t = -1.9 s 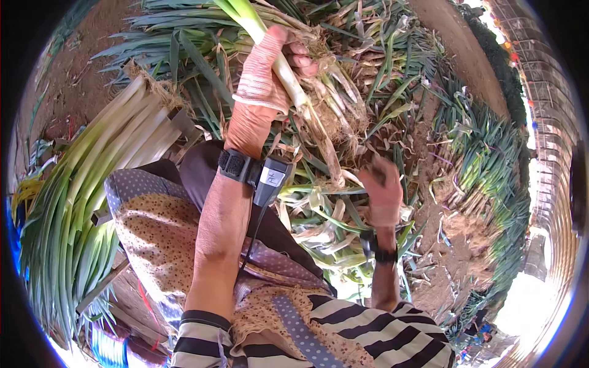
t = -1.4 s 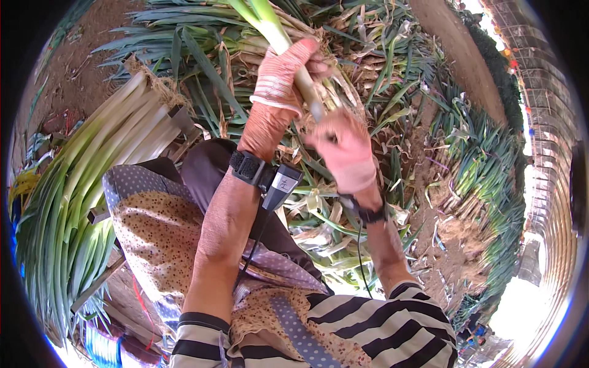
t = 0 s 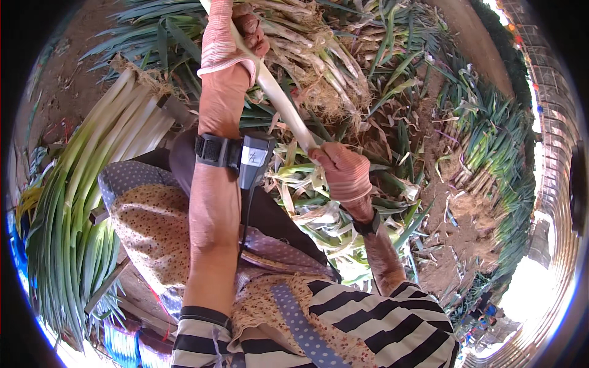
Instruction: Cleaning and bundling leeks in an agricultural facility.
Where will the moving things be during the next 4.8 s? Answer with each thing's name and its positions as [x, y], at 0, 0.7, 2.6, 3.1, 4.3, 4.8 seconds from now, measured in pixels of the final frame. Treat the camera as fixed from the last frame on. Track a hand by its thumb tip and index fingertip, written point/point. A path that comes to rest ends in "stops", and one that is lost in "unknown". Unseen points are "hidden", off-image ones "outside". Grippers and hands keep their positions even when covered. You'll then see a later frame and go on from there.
slender leek with long white stalk: [237, 39] [217, 23] [213, 39] [251, 28] [271, 34] [238, 35]
left hand: outside/[248, 7] [185, 12]/[246, 8] [172, 11]/[244, 22] [218, 2]/[277, 23] [249, 1]/[288, 25] [198, 3]/[250, 15]
right hand: [316, 160]/[318, 155] [345, 140]/[367, 123] [327, 203]/[327, 200] [320, 127]/[341, 96] [284, 116]/[307, 105] [338, 214]/[343, 204]

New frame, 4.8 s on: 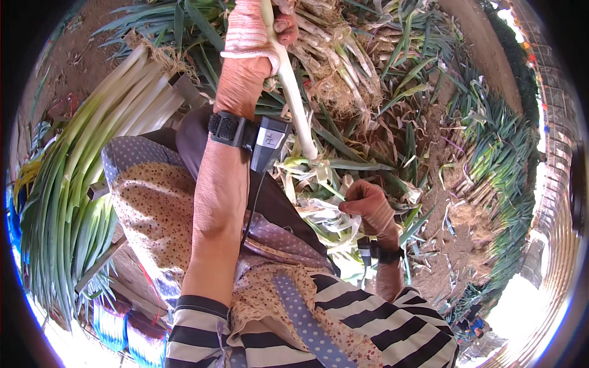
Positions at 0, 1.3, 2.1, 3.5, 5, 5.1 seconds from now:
slender leek with long white stalk: [268, 18] [231, 8] [54, 160] [61, 203] [53, 165] [61, 151]
left hand: outside/[282, 1] [187, 6]/[260, 4] [53, 149]/[74, 125] [62, 214]/[95, 184] [42, 166]/[51, 144] [53, 146]/[65, 132]
right hand: [344, 209]/[350, 200] [318, 159]/[346, 125] [351, 148]/[357, 137] [200, 189]/[198, 152] [308, 168]/[318, 156] [311, 171]/[320, 157]

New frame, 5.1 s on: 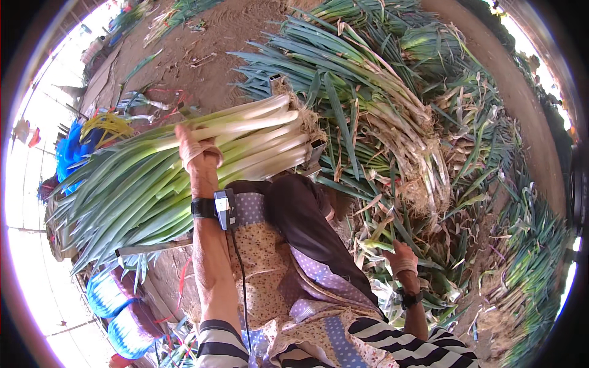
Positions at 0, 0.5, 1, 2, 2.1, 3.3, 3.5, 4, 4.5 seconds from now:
thick leek with fanned green leaves: hidden hidden hidden [392, 78] [392, 78] [372, 65] [383, 66] [424, 95] [419, 141]
left hand: [177, 126]/[191, 123] [195, 131]/[215, 139] [209, 153]/[196, 137] [218, 128]/[219, 125] [238, 122]/[240, 118] [407, 131]/[412, 146] [412, 134]/[415, 148] [398, 124]/[398, 137] [407, 158]/[407, 157]
right hand: [383, 253]/[393, 244] [379, 258]/[386, 253] [377, 260]/[384, 256] [403, 197]/[407, 193] [413, 186]/[417, 182] [407, 116]/[414, 126] [409, 117]/[418, 126] [442, 199]/[442, 206] [401, 253]/[401, 252]

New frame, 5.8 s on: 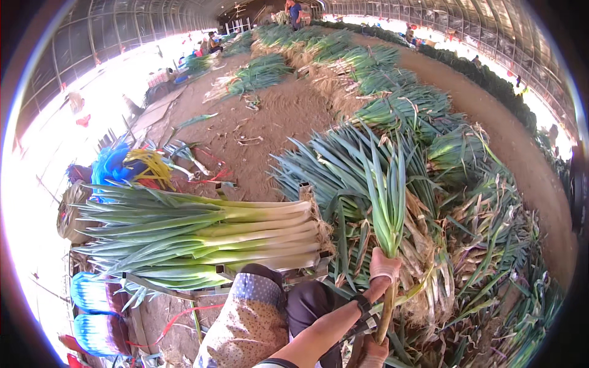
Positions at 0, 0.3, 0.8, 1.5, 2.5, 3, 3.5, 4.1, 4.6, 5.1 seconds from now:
thick leek with fanned green leaves: [390, 253] [391, 262] [412, 258] [372, 244] [380, 274] [380, 270] [369, 271] [360, 276] [350, 241] [355, 239]
left hand: [397, 257]/[387, 256] [402, 274]/[398, 268] [421, 312]/[404, 311] [351, 212]/[378, 210] [382, 253]/[385, 272] [358, 236]/[383, 259] [379, 254]/[373, 273] [366, 235]/[366, 249] [348, 212]/[357, 223] [325, 213]/[372, 224]
right hand: [376, 337]/[377, 336] [374, 339]/[374, 338] [402, 329]/[404, 321] outside [379, 284]/[380, 274] [386, 291]/[398, 282] [396, 301]/[402, 292] [386, 347]/[387, 350] outside [370, 336]/[391, 322]

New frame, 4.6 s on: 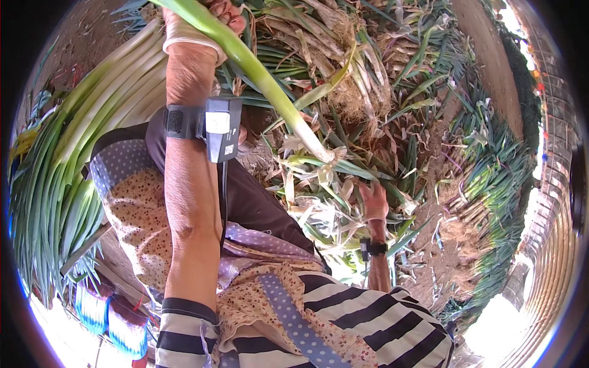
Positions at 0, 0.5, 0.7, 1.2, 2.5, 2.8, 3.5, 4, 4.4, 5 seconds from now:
thick leek with fanned green leaves: [216, 32] [201, 12] outside [274, 2] outside outside [233, 14] [225, 30] [238, 50] [246, 40]
left hand: outside [147, 7]/outside outside outside [319, 90]/[327, 84] outside/[271, 2] outside outside outside outside
right hand: [354, 189]/[366, 183] [300, 146]/[319, 120] [295, 151]/[305, 130] [313, 138]/[332, 126] [299, 159]/[308, 145] [304, 157]/[318, 140] [265, 122]/[264, 115] [308, 193]/[309, 192] [328, 194]/[331, 196] [329, 180]/[340, 168]

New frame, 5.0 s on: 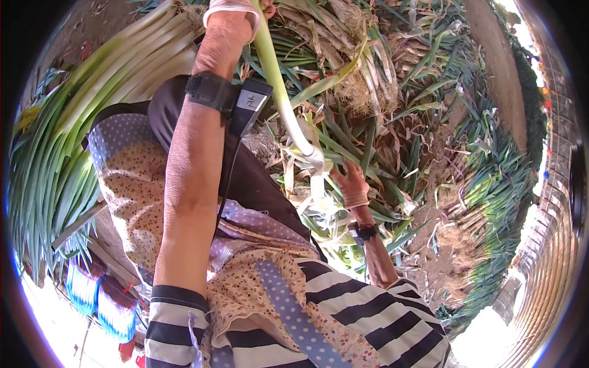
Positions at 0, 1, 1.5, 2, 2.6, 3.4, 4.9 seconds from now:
thick leek with fanned green leaves: [259, 18] [234, 13] [229, 5] outside hidden [59, 88] [57, 103]
right hand: [332, 171]/[344, 160] [359, 241]/[356, 241] [330, 148]/[351, 119] [349, 224]/[359, 218] [225, 12]/outside [169, 8]/[167, 6] [173, 6]/[171, 1]

